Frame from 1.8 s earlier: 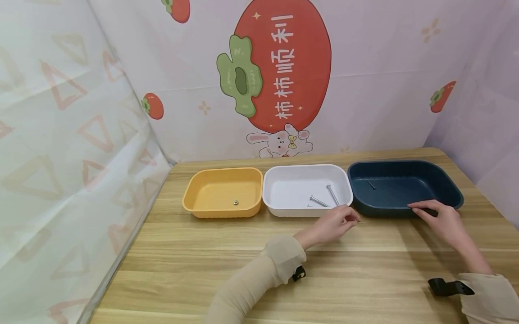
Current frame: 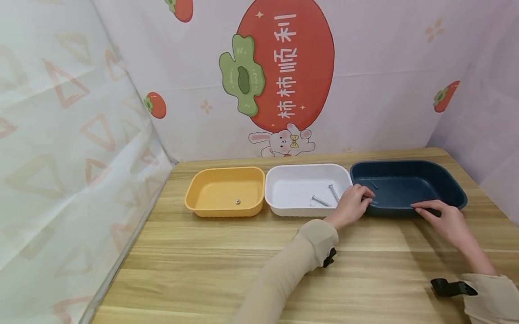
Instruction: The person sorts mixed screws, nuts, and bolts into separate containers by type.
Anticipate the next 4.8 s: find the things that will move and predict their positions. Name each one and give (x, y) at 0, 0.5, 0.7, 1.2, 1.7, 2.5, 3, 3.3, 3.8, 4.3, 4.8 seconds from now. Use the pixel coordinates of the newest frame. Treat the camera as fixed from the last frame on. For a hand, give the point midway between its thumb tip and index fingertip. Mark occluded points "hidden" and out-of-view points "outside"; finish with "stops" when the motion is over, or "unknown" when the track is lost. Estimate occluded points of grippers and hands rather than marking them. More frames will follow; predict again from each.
small brass screw: (374, 202) (372, 182) stops
left hand: (375, 199) (375, 204) (373, 207) (363, 213) (349, 216) (332, 227) (324, 228) (319, 230) (316, 231) stops

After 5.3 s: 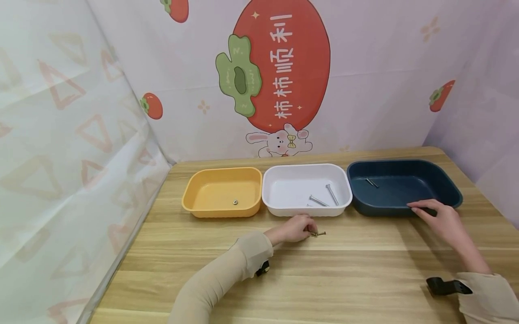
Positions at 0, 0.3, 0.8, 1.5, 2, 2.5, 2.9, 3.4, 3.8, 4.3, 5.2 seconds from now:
small brass screw: (321, 234) (321, 234) (321, 233) (332, 232) (344, 229) (357, 223) (362, 218) (366, 212) (368, 209) (370, 204) (359, 187)
left hand: (314, 235) (314, 235) (318, 233) (332, 234) (344, 231) (357, 226) (362, 221) (366, 214) (369, 211) (373, 204) (371, 198)

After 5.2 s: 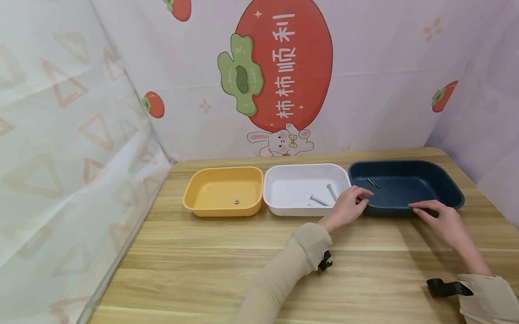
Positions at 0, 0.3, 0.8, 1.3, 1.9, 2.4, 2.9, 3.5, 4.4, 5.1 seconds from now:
left hand: (372, 199) (367, 204) (360, 210) (350, 218) (336, 227) (329, 230) (327, 234) (326, 234) (327, 236) (330, 235)

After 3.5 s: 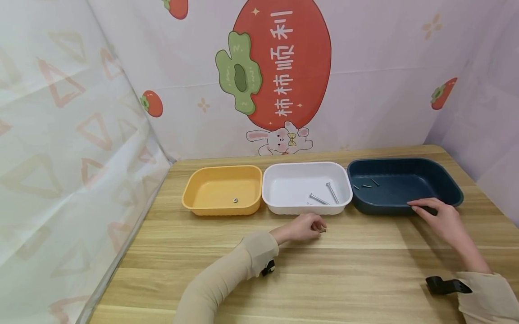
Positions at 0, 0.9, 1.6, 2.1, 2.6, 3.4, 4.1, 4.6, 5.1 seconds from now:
small dark screw: (323, 230) (324, 231) (326, 233) (337, 230) (350, 228) (368, 220) (373, 207) (374, 200) (374, 196)
left hand: (324, 233) (326, 234) (329, 234) (339, 231) (353, 229) (371, 223) (375, 208) (378, 201) (378, 198)

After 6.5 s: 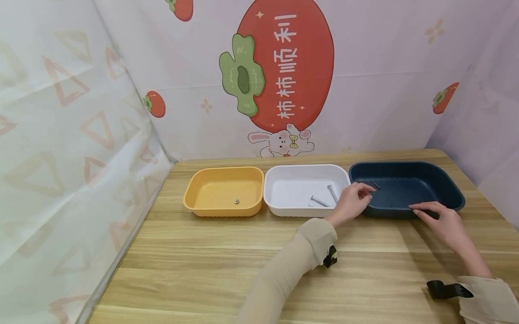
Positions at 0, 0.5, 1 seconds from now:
left hand: (375, 195) (368, 201) (350, 206)

